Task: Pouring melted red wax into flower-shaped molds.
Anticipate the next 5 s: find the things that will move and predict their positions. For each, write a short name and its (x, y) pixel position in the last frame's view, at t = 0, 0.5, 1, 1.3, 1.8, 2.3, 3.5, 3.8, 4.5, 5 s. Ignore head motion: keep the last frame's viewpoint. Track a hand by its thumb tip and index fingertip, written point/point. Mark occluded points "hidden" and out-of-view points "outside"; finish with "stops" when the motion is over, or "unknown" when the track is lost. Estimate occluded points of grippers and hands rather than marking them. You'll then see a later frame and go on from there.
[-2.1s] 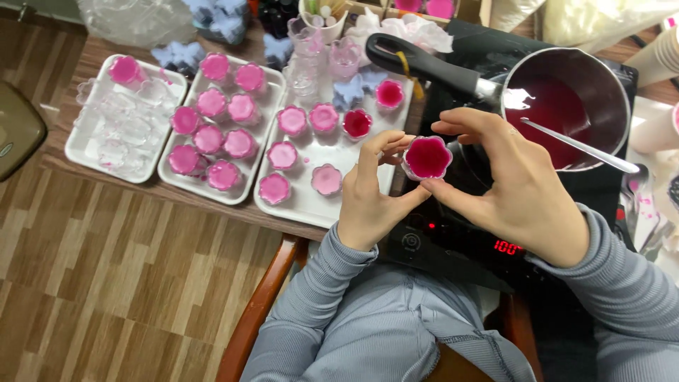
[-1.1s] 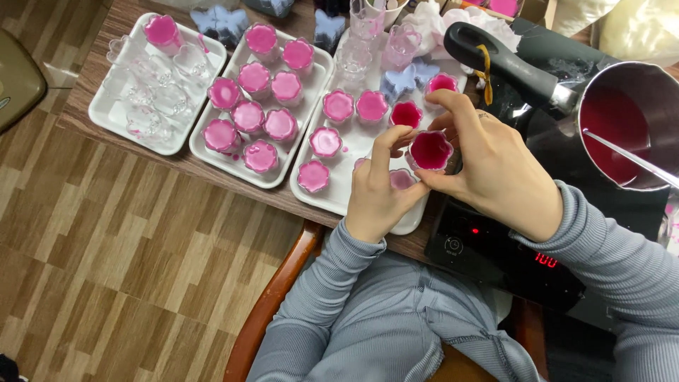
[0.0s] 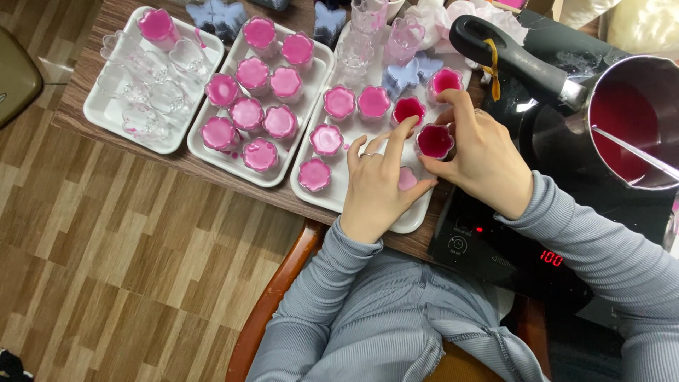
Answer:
flower-shaped mold with wax: (405, 179) (405, 179) (405, 179) (405, 179) (405, 179) (405, 179) (426, 172) (487, 174) (594, 200) (592, 197)
long metal spoon: (638, 153) (638, 153) (638, 153) (638, 153) (638, 153) (638, 153) (638, 153) (638, 153) (638, 153) (629, 170)
left hand: (434, 186)/(414, 117) (435, 196)/(415, 114) (433, 199)/(407, 113) (433, 200)/(408, 116) (418, 206)/(406, 121) (404, 206)/(404, 124) (421, 193)/(423, 118) (475, 202)/(485, 114) (581, 227)/(595, 170) (587, 227)/(590, 169)
right hand: (424, 157)/(442, 97) (420, 160)/(437, 106) (418, 163)/(435, 110) (417, 163)/(434, 110) (418, 165)/(433, 112) (426, 173)/(432, 131) (431, 196)/(436, 142) (484, 202)/(516, 134) (646, 220)/outside outside

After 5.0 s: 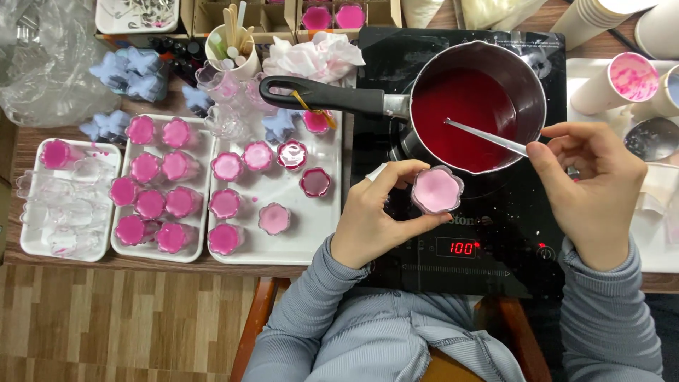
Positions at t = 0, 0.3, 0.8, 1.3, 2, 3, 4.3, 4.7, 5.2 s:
flower-shaped mold with wax: (436, 191) (436, 191) (436, 189) (434, 187) (431, 182) stops
long metal spoon: (493, 139) (493, 140) (492, 134) (504, 135) (535, 167) (545, 206) (487, 123) (532, 113) (518, 132)
left hand: (446, 217)/(426, 165) (445, 217)/(426, 166) (445, 216)/(426, 164) (442, 211)/(424, 162) (441, 206)/(423, 159) (439, 202)/(417, 156) stops
right hand: (534, 145)/(551, 133) (537, 149)/(541, 151) (559, 150)/(555, 153) (586, 159)/(584, 163) (640, 190)/(638, 201) (648, 242)/(629, 252) (521, 124)/(527, 112) (593, 113)/(584, 114) (576, 115)/(563, 121)

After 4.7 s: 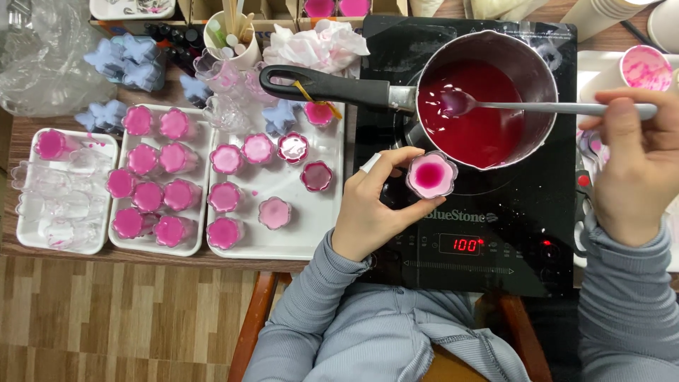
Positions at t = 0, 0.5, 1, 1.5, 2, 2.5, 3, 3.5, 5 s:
long metal spoon: (546, 107) (530, 127) (526, 121) (547, 120) (533, 161) (545, 185) (540, 176) (558, 119) (528, 119)
right hand: (611, 108)/(601, 109) (593, 110)/(578, 116) (610, 120)/(598, 128) (645, 123)/(632, 132) (627, 151)/(614, 162) (674, 205)/(647, 207) (674, 192)/(646, 196) (657, 141)/(635, 144) (616, 120)/(599, 128)

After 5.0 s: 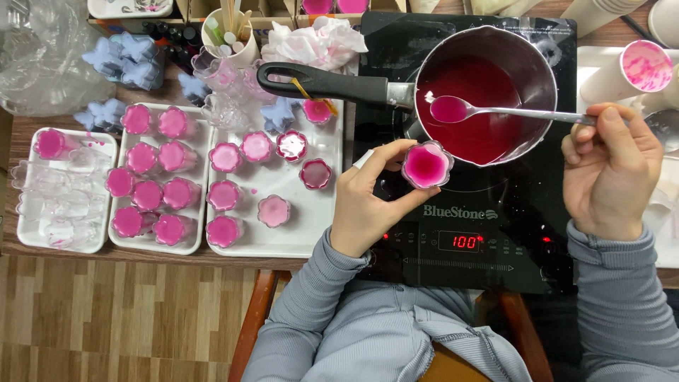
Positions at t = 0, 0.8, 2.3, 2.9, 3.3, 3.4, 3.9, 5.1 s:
long metal spoon: (524, 112) (532, 153) (551, 118) (517, 130) (517, 119) (522, 115) (539, 112) hidden
right hand: (613, 112)/(596, 119) (629, 145)/(616, 157) (640, 132)/(621, 132) (580, 126)/(568, 132) (600, 123)/(585, 130) (608, 115)/(590, 126) (634, 119)/(619, 129) unknown

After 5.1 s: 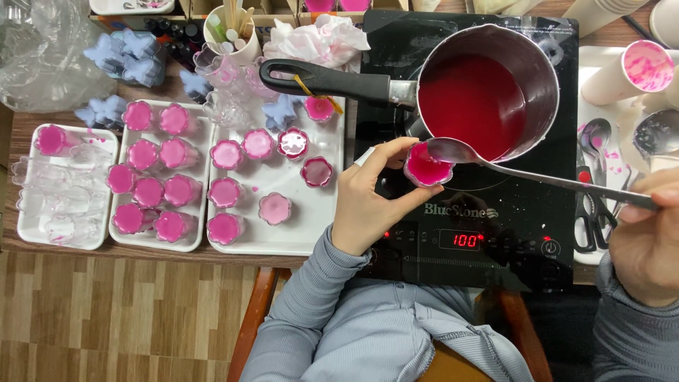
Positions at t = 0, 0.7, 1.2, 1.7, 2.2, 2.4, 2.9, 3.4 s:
long metal spoon: hidden (546, 158) (559, 113) (541, 114) (518, 123) (518, 121) (538, 109) (551, 109)

